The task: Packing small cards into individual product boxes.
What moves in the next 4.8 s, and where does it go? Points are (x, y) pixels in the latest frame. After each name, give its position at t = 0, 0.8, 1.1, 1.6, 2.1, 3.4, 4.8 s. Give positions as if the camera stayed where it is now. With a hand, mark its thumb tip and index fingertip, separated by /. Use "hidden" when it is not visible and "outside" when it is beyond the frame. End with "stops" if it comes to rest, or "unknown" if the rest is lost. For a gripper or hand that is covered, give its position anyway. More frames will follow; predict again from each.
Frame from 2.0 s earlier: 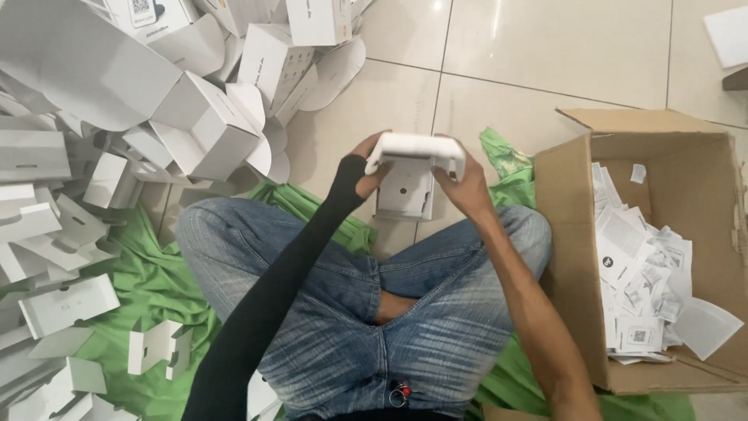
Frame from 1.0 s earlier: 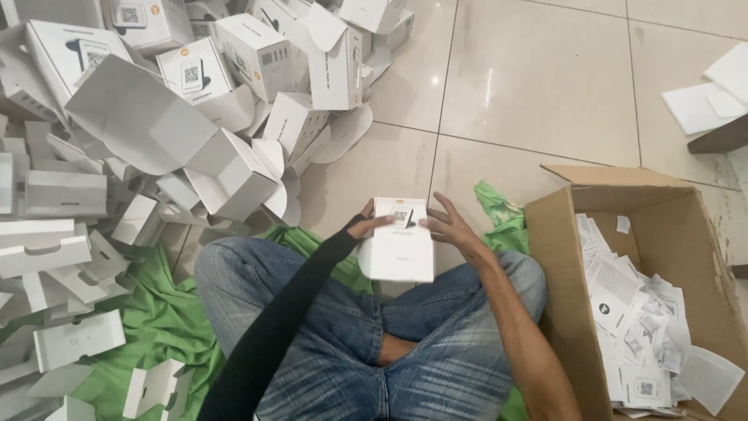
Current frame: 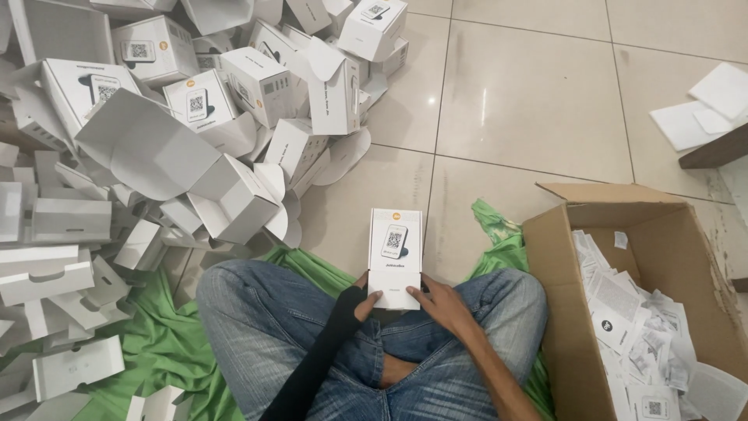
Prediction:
white product box with QR code picture: (395, 257) (399, 235) (404, 218) (424, 245) (467, 81) hidden hidden
white product box with QR code picture: (227, 195) (227, 195) (227, 195) (227, 195) (227, 195) (229, 217) (390, 257)
left hand: (378, 291)/(374, 266) (387, 255)/(367, 236) (390, 216)/(375, 193) (398, 281)/(403, 248) (447, 209)/(446, 155) (211, 218)/(185, 202) (612, 333)/(652, 306)
right hand: (411, 288)/(417, 276) (414, 267)/(431, 237) (418, 227)/(435, 195) (447, 284)/(448, 263) (440, 223)/(457, 187) (263, 234)/(251, 195) (619, 358)/(650, 320)

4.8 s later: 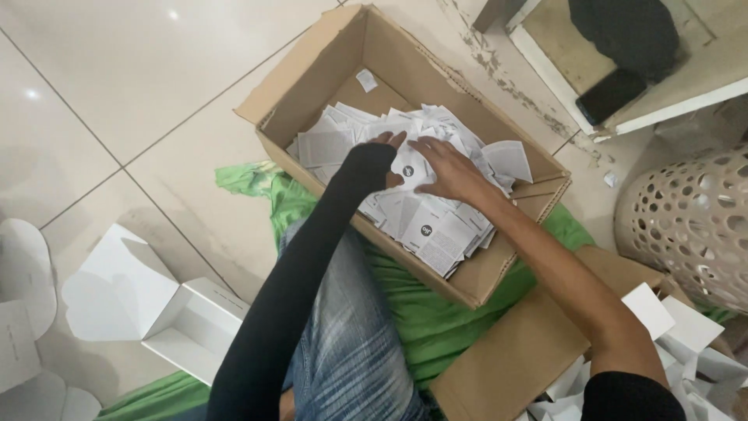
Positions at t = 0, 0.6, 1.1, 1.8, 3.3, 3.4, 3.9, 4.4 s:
small stack of printed cards: hidden (396, 150) (388, 115) (387, 118) (232, 291) (231, 296) (202, 341) (163, 404)
left hand: (399, 181)/(401, 131) (390, 176)/(389, 136) (383, 117)/(378, 114) (391, 110)/(381, 101) (232, 303)/(222, 292) (230, 303)/(212, 296) outside outside
right hand: (418, 195)/(410, 143) (409, 163)/(412, 125) (426, 167)/(433, 134) (433, 132)/(434, 121) (213, 328)/(190, 317) (218, 330)/(192, 320) outside outside

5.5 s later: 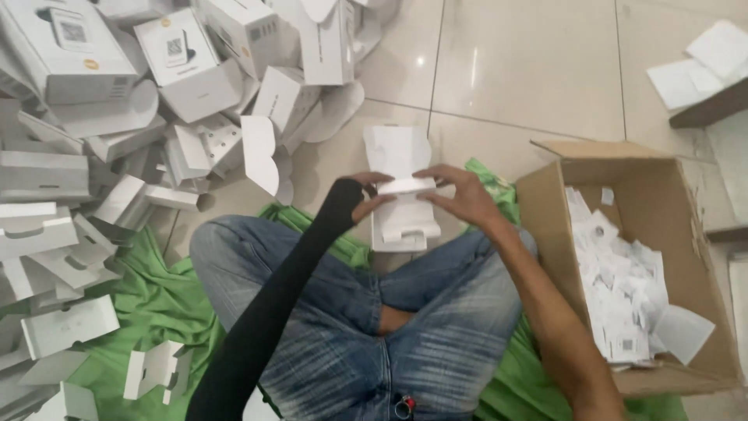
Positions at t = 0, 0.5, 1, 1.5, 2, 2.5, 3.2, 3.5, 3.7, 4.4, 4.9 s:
white cardboard insert with finger holes: hidden hidden hidden hidden outside outside (339, 258) (420, 196) (430, 176) (415, 188) (412, 182)
left hand: (392, 199)/(389, 180) (388, 198)/(389, 186) (367, 197)/(364, 183) outside outside outside (334, 241)/(349, 220) (397, 214)/(399, 162) (406, 197)/(407, 142) (394, 202)/(390, 170) (396, 196)/(392, 162)
right hand: (421, 198)/(417, 176) (422, 201)/(420, 191) (387, 184)/(380, 177) (81, 326)/(64, 315) outside (69, 399)/(62, 386) (373, 276)/(352, 218) (454, 229)/(452, 170) (462, 195)/(461, 149) (442, 196)/(440, 162) (429, 194)/(436, 155)

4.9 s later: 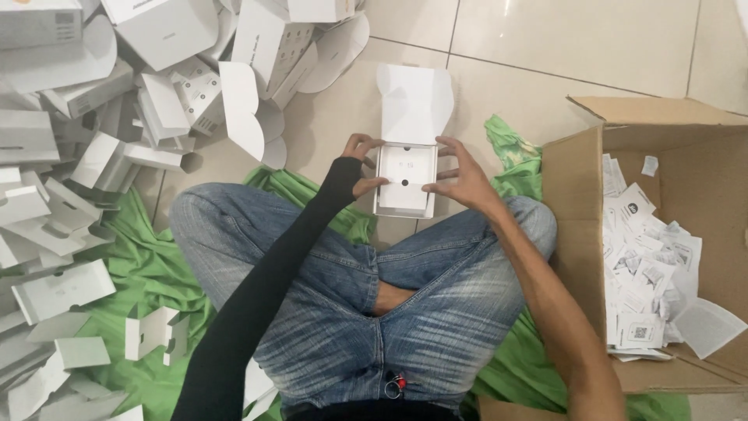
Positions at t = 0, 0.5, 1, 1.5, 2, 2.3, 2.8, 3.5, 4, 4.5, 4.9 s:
white product box with QR code picture: (407, 170) (419, 166) (426, 169) (422, 177) (405, 176) (405, 180) (407, 177) (432, 116) (442, 154) outside hidden
left hand: (389, 184)/(386, 144) (410, 120)/(402, 106) (392, 165)/(399, 121) (364, 141)/(369, 119) (389, 210)/(378, 175) (385, 208)/(371, 181) (381, 204)/(375, 188) (419, 113)/(398, 95) (416, 193)/(408, 183) (444, 150)/(455, 87) (277, 122)/(267, 85)
right hand: (425, 185)/(437, 138) (439, 129)/(458, 117) (448, 165)/(451, 134) (471, 165)/(468, 146) (417, 219)/(430, 190) (415, 220)/(426, 204) (417, 217)/(430, 200) (447, 127)/(475, 104) (449, 206)/(456, 196) (432, 164)/(437, 121) (339, 124)/(336, 103)

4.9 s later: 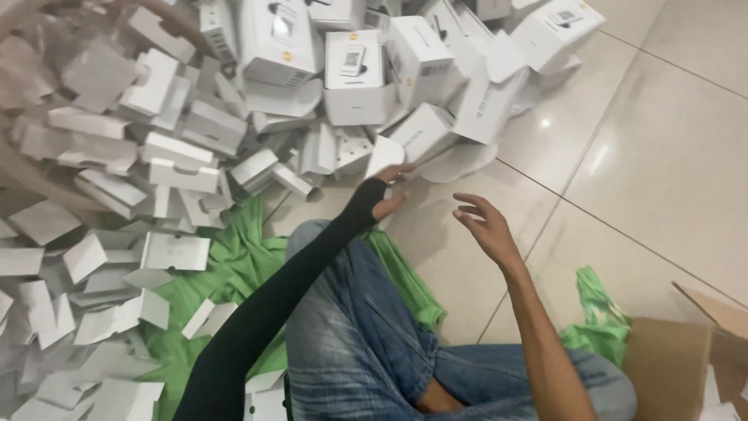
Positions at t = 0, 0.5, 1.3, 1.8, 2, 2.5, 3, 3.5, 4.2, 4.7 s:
white product box with QR code picture: (355, 70) (334, 77) (488, 273) (512, 267) (507, 269) (477, 262) stops
left hand: (407, 195)/(412, 165) (338, 99)/(329, 90) (441, 306)/(460, 288) (534, 181)/(531, 139) (559, 233)/(582, 184) outside outside/(656, 419) outside outside outside
right hand: (455, 215)/(456, 197) (348, 90)/(363, 76) (505, 295)/(513, 280) (502, 312)/(524, 291) (511, 330)/(538, 304) outside outside outside outside outside

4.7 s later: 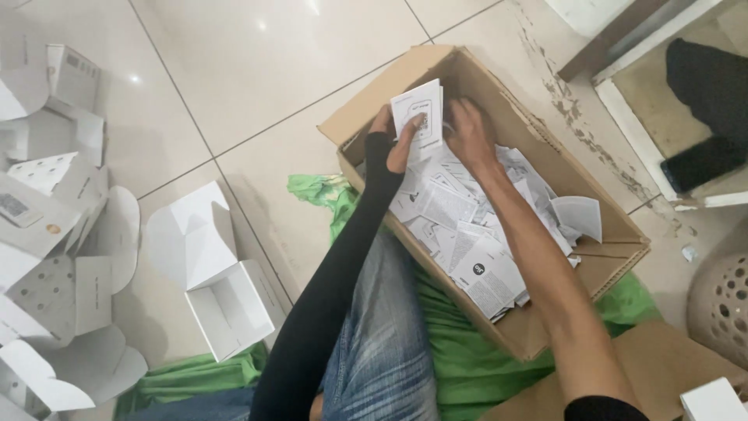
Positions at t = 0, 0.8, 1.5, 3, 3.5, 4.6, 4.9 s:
small stack of printed cards: (418, 117) (253, 296) hidden hidden (243, 327) hidden hidden
notched white cardboard insert: hidden hidden hidden (219, 341) (231, 295) (242, 285) (242, 285)
left hand: (419, 120)/(415, 115) (245, 296)/(236, 277) outside/(82, 420) (189, 365)/(185, 343) (202, 314)/(191, 303) outside outside
right hand: (443, 125)/(448, 104) (266, 294)/(250, 266) outside (196, 361)/(172, 346) (224, 290)/(210, 278) outside outside

